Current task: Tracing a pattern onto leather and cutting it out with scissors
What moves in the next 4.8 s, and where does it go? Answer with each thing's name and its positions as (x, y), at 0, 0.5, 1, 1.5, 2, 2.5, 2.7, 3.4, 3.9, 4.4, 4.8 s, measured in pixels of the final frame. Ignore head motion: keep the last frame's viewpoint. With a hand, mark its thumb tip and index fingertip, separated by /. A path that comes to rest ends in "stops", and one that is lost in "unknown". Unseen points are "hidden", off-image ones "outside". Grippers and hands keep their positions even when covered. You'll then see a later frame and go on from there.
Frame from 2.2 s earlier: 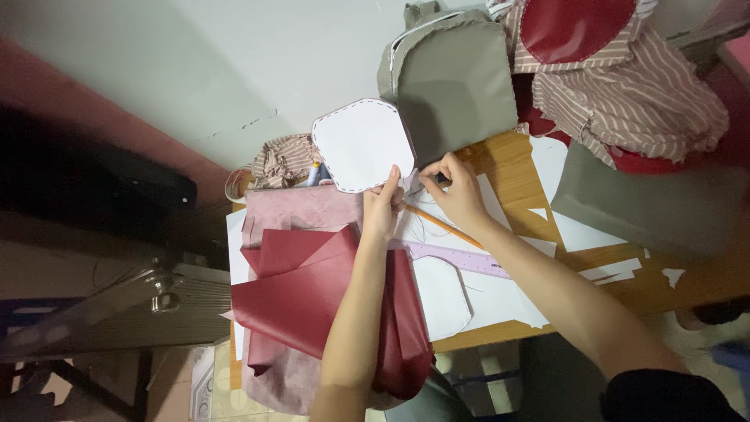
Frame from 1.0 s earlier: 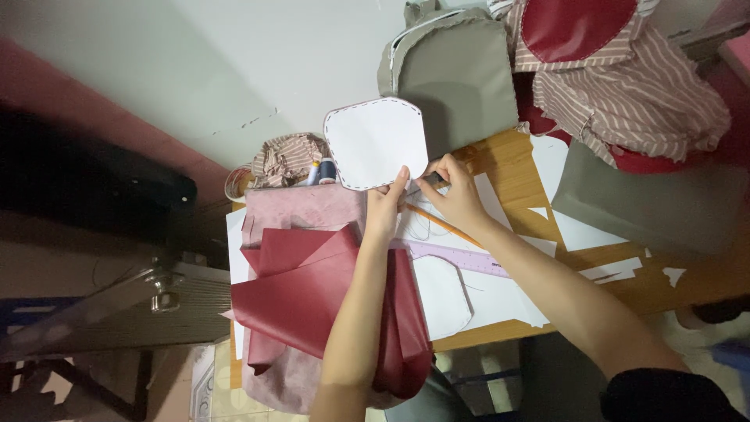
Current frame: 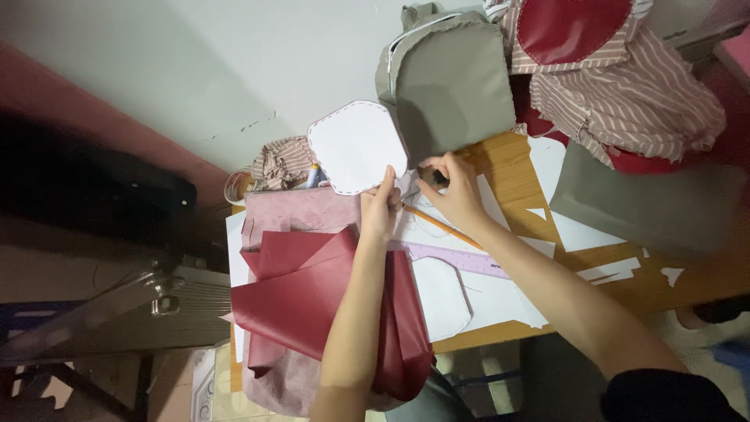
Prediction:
red leather piece with stitched white paper pattern: (357, 148) (378, 145) (367, 147) (354, 148) (337, 153) (343, 150) (364, 147) (376, 144) (376, 146) (367, 146) (364, 147)
sewing needle with dark thread: (417, 173) (416, 184) (415, 179) (422, 175) (447, 156) (436, 165) (431, 169) (415, 182) (417, 181) (415, 178) (419, 175)
left hand: (392, 166)/(388, 193) (409, 169)/(401, 192) (400, 165)/(394, 189) (389, 164)/(386, 191) (372, 162)/(373, 190) (379, 163)/(379, 189) (397, 166)/(392, 190) (407, 168)/(402, 190) (406, 168)/(399, 191) (400, 166)/(396, 189) (397, 164)/(394, 186)
right hand: (419, 182)/(443, 181) (419, 186)/(445, 187) (419, 184)/(441, 185) (425, 178)/(444, 179) (448, 157)/(458, 158) (457, 160)/(473, 146) (428, 173)/(449, 175) (420, 183)/(447, 187) stops

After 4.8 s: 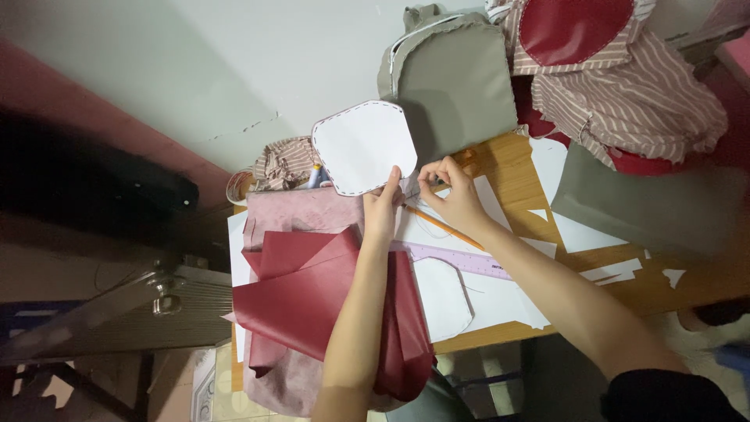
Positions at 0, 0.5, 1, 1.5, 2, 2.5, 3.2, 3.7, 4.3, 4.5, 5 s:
left hand: (398, 165)/(395, 186) (396, 167)/(394, 187) (395, 167)/(399, 186) (392, 168)/(387, 188) (392, 168)/(388, 188) (395, 169)/(392, 184) (391, 167)/(388, 194) (391, 168)/(391, 156) (392, 166)/(394, 185) (387, 163)/(392, 180) (384, 166)/(392, 177)
right hand: (423, 183)/(445, 188) (426, 180)/(445, 184) (431, 167)/(448, 177) (445, 156)/(429, 171) (417, 175)/(413, 165) (413, 180)/(412, 181) (413, 182)/(415, 185) (414, 180)/(415, 186) (418, 179)/(417, 179) (421, 177)/(417, 175) (429, 175)/(424, 172)

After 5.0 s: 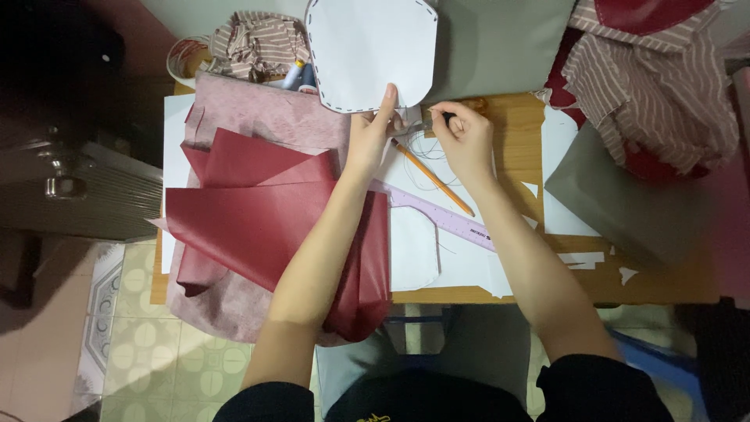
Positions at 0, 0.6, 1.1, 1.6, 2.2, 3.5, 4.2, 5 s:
red leather piece with stitched white paper pattern: (371, 50) (356, 50) (380, 50) (395, 55) (395, 54) (353, 49) (377, 52) (366, 57)
left hand: (393, 88)/(396, 105) (384, 86)/(391, 98) (402, 88)/(404, 98) (409, 90)/(412, 83) (413, 82)/(414, 102) (378, 82)/(380, 118) (408, 88)/(409, 94) (397, 95)/(397, 100)
right hand: (438, 115)/(434, 110) (444, 112)/(440, 108) (427, 115)/(428, 103) (421, 121)/(421, 120) (423, 119)/(425, 120) (433, 116)/(431, 115) (436, 109)/(433, 98) (426, 117)/(426, 111)

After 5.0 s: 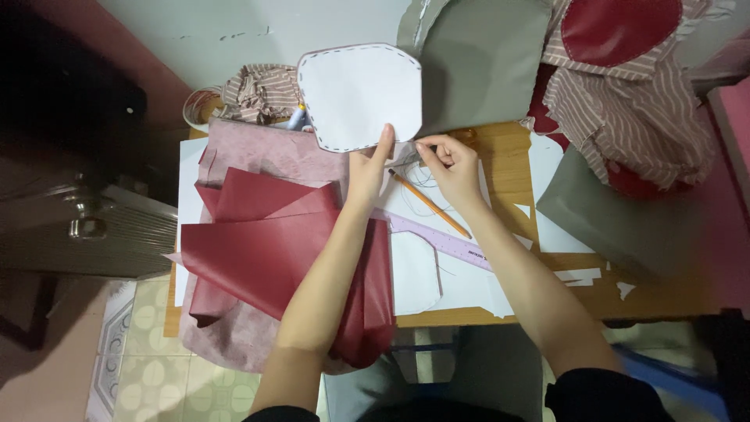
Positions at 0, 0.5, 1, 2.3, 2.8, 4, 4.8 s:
red leather piece with stitched white paper pattern: (361, 97) (392, 98) (418, 93) (431, 104) (384, 86) (390, 100) (343, 91)
left hand: (391, 129)/(392, 133) (405, 136)/(402, 127) (372, 126)/(385, 126) (425, 139)/(421, 136) (387, 120)/(382, 122) (368, 123)/(372, 107) (333, 124)/(343, 123)
right hand: (419, 147)/(419, 142) (440, 134)/(435, 135) (472, 122)/(462, 123) (442, 134)/(441, 171) (458, 133)/(441, 126) (457, 137)/(457, 125) (427, 155)/(427, 149)

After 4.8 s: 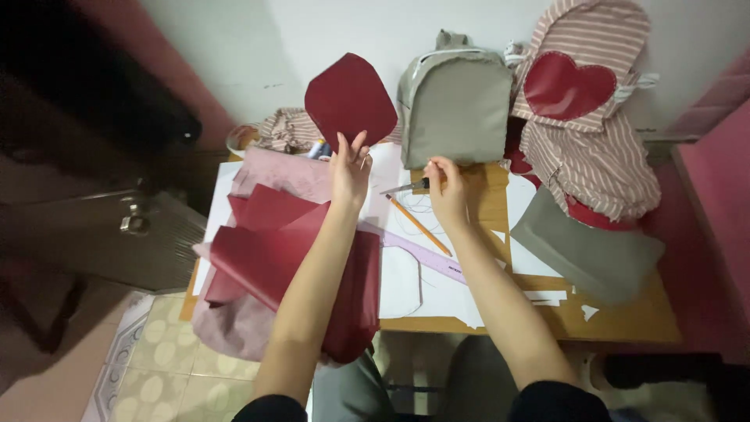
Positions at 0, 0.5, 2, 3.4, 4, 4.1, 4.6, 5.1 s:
red leather piece with stitched white paper pattern: (350, 103) (380, 184) (438, 348) (404, 356) hidden hidden hidden hidden
left hand: (340, 134)/(350, 134) (357, 218)/(367, 228) (400, 373)/(412, 349) (351, 359)/(400, 327) unknown
right hand: (430, 165)/(430, 160) (485, 246)/(494, 242) outside/(522, 417) outside outside outside outside outside

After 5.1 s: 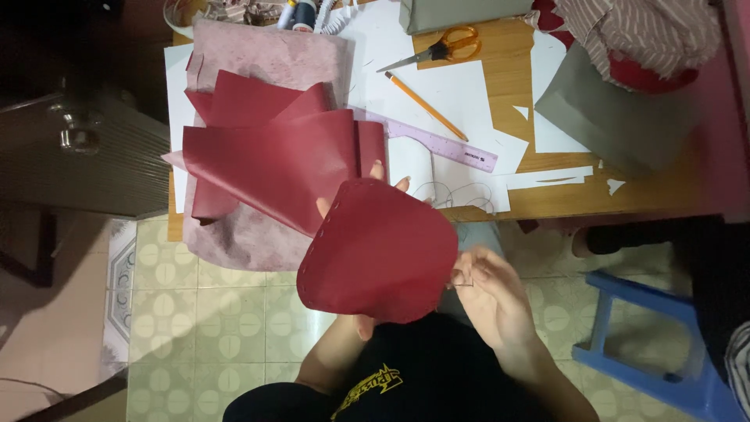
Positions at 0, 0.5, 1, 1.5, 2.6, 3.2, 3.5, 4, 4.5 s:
red leather piece with stitched white paper pattern: hidden (385, 247) (389, 243) (392, 231) hidden (397, 254) (393, 252) (386, 257) (409, 232)
sewing needle with dark thread: (462, 285) (457, 292) (453, 293) (449, 303) hidden hidden (457, 302) (461, 312) (459, 306)
right hand: (474, 271)/(469, 272) (463, 276)/(459, 283) (465, 274)/(460, 283) (459, 297)/(452, 302) (461, 303)/(453, 307) (460, 294)/(457, 298) (461, 292)/(458, 297) (464, 306)/(460, 313) (468, 301)/(462, 305)

